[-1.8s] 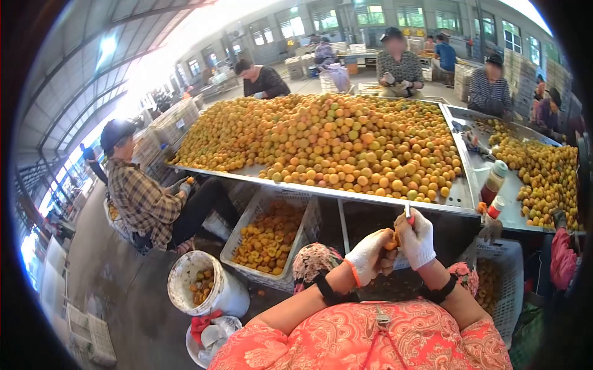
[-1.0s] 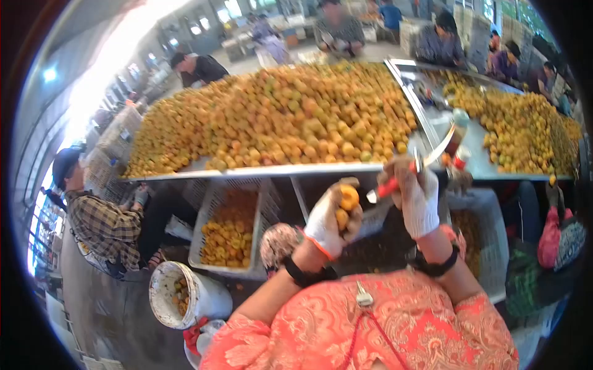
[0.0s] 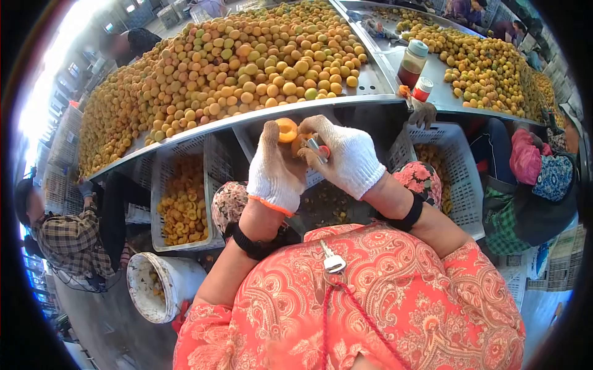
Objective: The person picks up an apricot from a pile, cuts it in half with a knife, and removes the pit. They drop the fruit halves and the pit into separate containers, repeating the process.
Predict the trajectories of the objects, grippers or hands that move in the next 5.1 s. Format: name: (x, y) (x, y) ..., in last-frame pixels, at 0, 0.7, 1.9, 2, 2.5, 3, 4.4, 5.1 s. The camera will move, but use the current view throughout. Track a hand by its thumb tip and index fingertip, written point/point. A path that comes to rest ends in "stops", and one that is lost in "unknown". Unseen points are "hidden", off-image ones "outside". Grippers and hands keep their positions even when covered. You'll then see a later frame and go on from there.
red-handled curved knife: (318, 150) (334, 133) (376, 115) (376, 118) (393, 98) (384, 98) (324, 105) (299, 115)
orange apricot halves: (291, 135) (300, 149) (303, 158) (304, 158) (319, 164) (325, 157) (301, 146) (301, 157)
left hand: (268, 123)/(289, 121) (299, 137)/(317, 141) (298, 135)/(314, 134) (301, 138)/(315, 134) (324, 145)/(337, 146) (334, 142)/(336, 139) (281, 110)/(311, 131) (274, 120)/(303, 130)
right hand: (307, 149)/(308, 130) (310, 144)/(304, 124) (331, 109)/(323, 129) (327, 118)/(320, 129) (378, 75)/(368, 113) (374, 73)/(375, 107) (305, 129)/(312, 116) (292, 131)/(304, 124)

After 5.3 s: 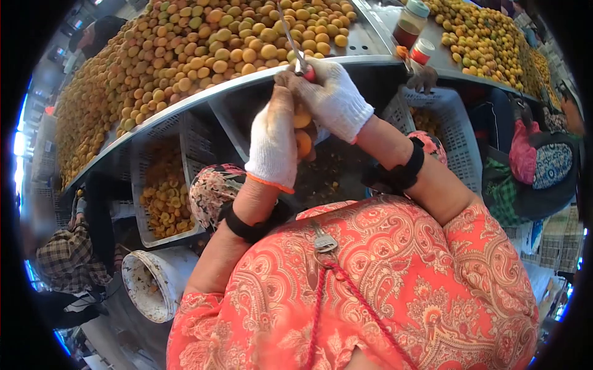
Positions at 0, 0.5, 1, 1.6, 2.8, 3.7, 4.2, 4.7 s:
red-handled curved knife: (302, 68) (307, 57) (323, 64) (337, 66) (311, 94) (310, 92) (314, 91) (316, 88)
orange apricot halves: (302, 131) (167, 147) hidden hidden hidden hidden hidden hidden
yellow apricot: hidden hidden hidden (270, 33) (267, 69) (287, 69) (290, 61) (295, 60)
left hand: (274, 84)/(302, 96) (153, 131)/(164, 128) (132, 112)/(129, 107) (269, 56)/(273, 47) (278, 74)/(269, 58) (277, 64)/(284, 62) (285, 60)/(295, 62) (299, 58)/(301, 58)
right hand: (281, 80)/(291, 86) (296, 73)/(306, 84) (318, 82)/(318, 85) (337, 76)/(338, 79) (306, 108)/(314, 105) (311, 110)/(318, 99) (313, 107)/(320, 97) (313, 104)/(321, 96)

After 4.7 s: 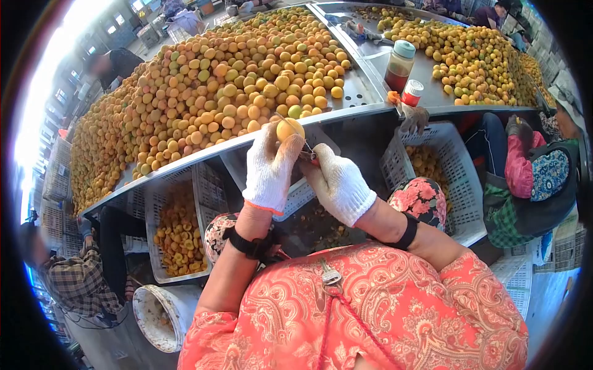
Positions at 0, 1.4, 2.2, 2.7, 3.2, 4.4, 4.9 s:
red-handled curved knife: (309, 153) (320, 124) (308, 133) (300, 160) (348, 116) (393, 131) (401, 136)
yellow apricot: (290, 131) hidden hidden hidden (324, 172) (312, 187) (306, 182)
left hand: (292, 131)/(295, 127) (303, 145)/(310, 129) (283, 139)/(311, 135) (298, 158)/(323, 172) (314, 146)/(332, 181) (297, 149)/(329, 166) (288, 149)/(315, 162)
right hand: (308, 167)/(314, 160) (306, 133)/(307, 138) (304, 142)/(314, 144) (302, 172)/(311, 162) (335, 124)/(335, 133) (349, 130)/(348, 156) (360, 124)/(364, 159)

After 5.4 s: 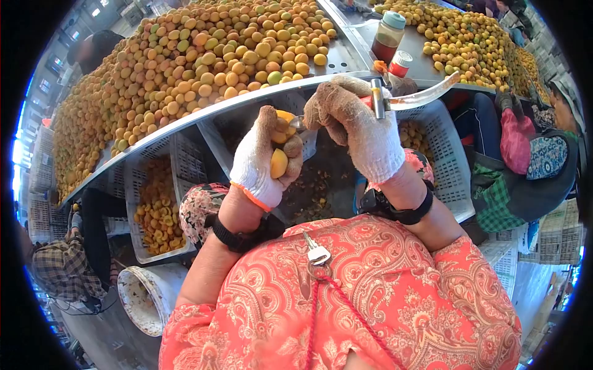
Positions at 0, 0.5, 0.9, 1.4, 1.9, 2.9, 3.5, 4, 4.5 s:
red-handled curved knife: (378, 100) (378, 96) (374, 86) (382, 86) (378, 81) (380, 58) (285, 139) (315, 88) (273, 138)
yellow apricot: (281, 143) (279, 145) (284, 144) (291, 149) (296, 145) (280, 138) (281, 174) (276, 153) (259, 172)
left hand: (263, 107)/(281, 126) (261, 109)/(288, 124) (264, 107)/(293, 123) (282, 115)/(294, 119) (308, 122)/(312, 125) (261, 104)/(288, 108) (267, 126)/(277, 127) (263, 121)/(287, 133) (247, 125)/(266, 141)
right hand: (322, 89)/(314, 108) (331, 85)/(326, 109) (331, 70)/(326, 97) (345, 61)/(347, 104) (349, 58)/(358, 91) (362, 46)/(352, 82) (285, 149)/(281, 141) (283, 100)/(292, 95) (270, 149)/(263, 139)

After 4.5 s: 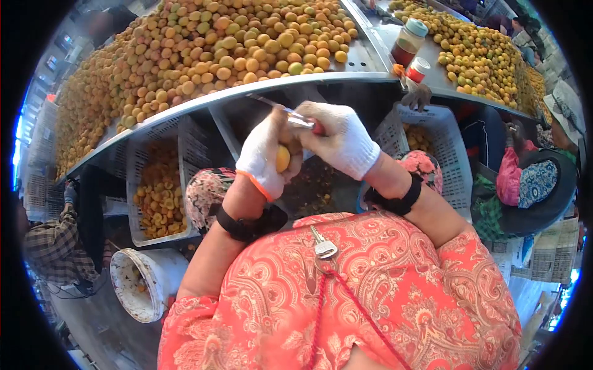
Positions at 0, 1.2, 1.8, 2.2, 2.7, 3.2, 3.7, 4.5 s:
red-handled curved knife: (304, 122) (343, 87) (315, 101) (312, 108) (309, 108) (307, 98) (318, 98) (320, 105)
yellow-orange apricot: hidden hidden (283, 74) (280, 77) (284, 73) (289, 68) (299, 67) (310, 77)
left hand: (276, 107)/(293, 125) (260, 65)/(248, 58) (273, 78)/(282, 64) (282, 80)/(284, 65) (283, 74)/(284, 60) (273, 63)/(294, 63) (304, 78)/(294, 58) (289, 70)/(311, 74)
right hand: (299, 133)/(294, 122) (338, 94)/(334, 98) (311, 108)/(313, 113) (305, 118)/(315, 119) (302, 116)/(309, 116) (307, 110)/(310, 98) (313, 111)/(316, 87) (317, 113)/(321, 96)

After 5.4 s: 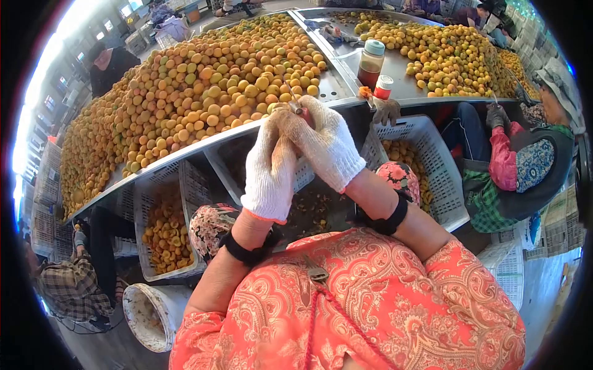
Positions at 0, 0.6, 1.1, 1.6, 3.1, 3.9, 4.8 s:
red-handled curved knife: (296, 109) (288, 119) (303, 111) (292, 116) (300, 132) (293, 147) (289, 143)
yellow-orange apricot: hidden hidden hidden hidden (266, 144) (264, 134) (264, 121)
left hand: (288, 137)/(286, 114) (272, 129)/(291, 135) (293, 135)/(289, 116) (282, 126)/(290, 117) (235, 128)/(281, 139) (239, 126)/(271, 124) (259, 121)/(265, 108)
right hand: (284, 119)/(290, 117) (279, 129)/(289, 120) (291, 119)/(291, 123) (286, 126)/(295, 124) (300, 146)/(301, 147) (290, 159)/(295, 156) (287, 155)/(293, 148)

